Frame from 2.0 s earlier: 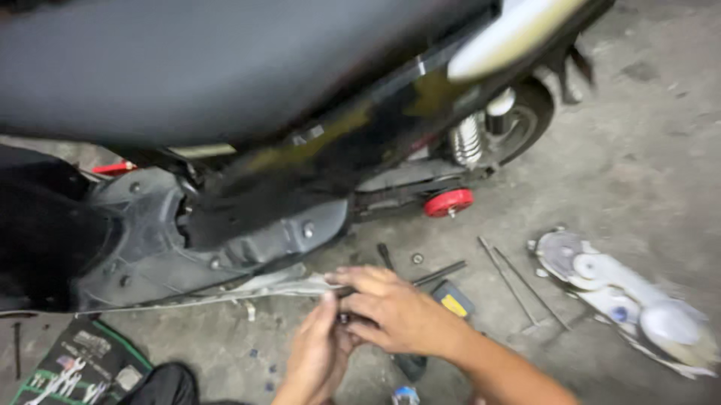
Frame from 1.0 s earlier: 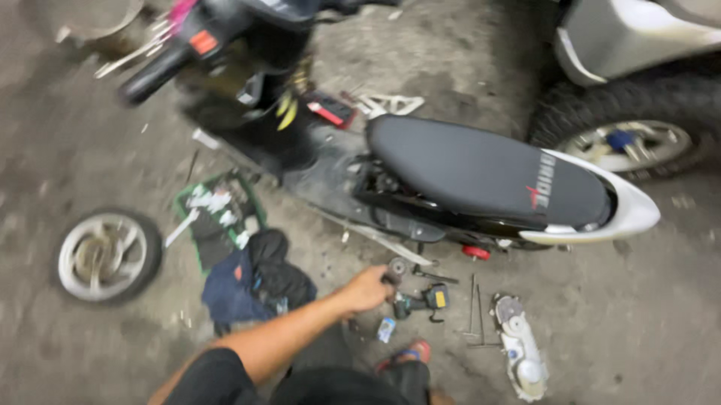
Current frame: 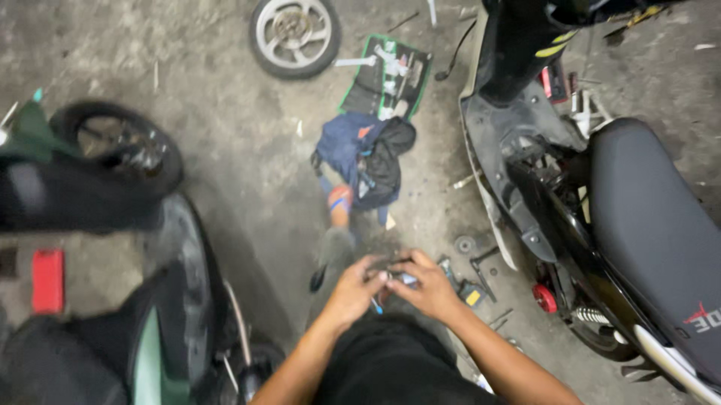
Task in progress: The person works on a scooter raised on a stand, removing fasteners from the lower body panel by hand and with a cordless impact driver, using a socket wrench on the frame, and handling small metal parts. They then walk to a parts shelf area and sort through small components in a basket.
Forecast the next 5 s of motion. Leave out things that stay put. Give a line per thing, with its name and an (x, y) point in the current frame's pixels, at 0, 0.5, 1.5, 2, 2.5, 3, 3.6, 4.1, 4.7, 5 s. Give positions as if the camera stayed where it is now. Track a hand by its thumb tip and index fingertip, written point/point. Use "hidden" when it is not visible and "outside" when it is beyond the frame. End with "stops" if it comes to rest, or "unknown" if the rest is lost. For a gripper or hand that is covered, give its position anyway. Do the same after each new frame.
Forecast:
dark metal socket: (376, 271) (272, 178) outside outside hidden hidden hidden hidden hidden hidden
dark metal socket adapter: (400, 273) (295, 182) outside outside outside outside outside outside outside outside
left hand: (386, 276)/(389, 261) (282, 187)/(287, 183) outside outside outside outside outside unknown
right hand: (392, 285)/(393, 268) (278, 192)/(282, 178) outside outside outside outside outside outside outside outside

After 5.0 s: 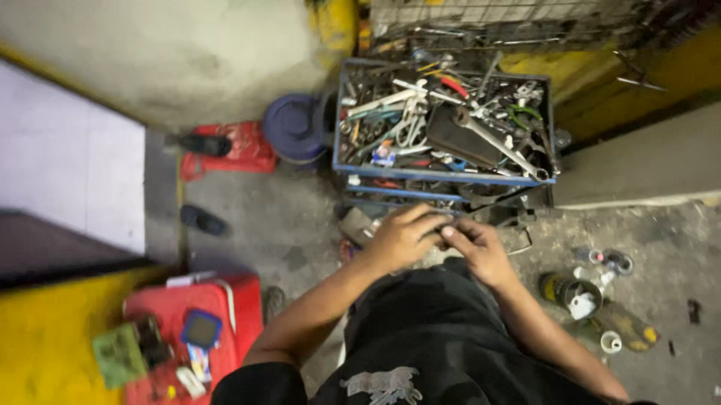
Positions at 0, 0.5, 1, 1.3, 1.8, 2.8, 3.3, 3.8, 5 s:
dark metal socket: hidden (392, 111) outside outside outside outside outside outside outside
dark metal socket adapter: (448, 231) (481, 126) hidden hidden hidden hidden hidden hidden hidden
left hand: (441, 240)/(446, 218) (396, 116)/(393, 93) outside outside outside outside outside outside outside
right hand: (449, 234)/(440, 236) (475, 132)/(476, 133) outside outside outside outside outside outside outside

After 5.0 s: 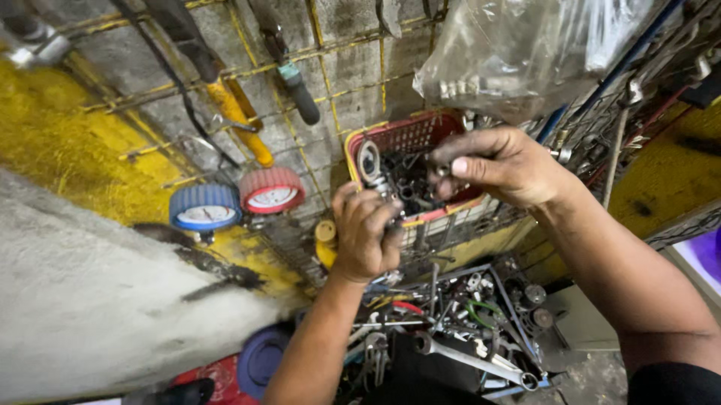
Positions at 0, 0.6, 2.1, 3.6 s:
dark metal socket: (393, 231) (480, 278) outside hidden
short steel socket: (442, 171) (501, 263) outside hidden
left hand: (405, 224)/(396, 203) (490, 293)/(476, 268) outside unknown
right hand: (459, 166)/(438, 155) (502, 275)/(509, 251) outside unknown

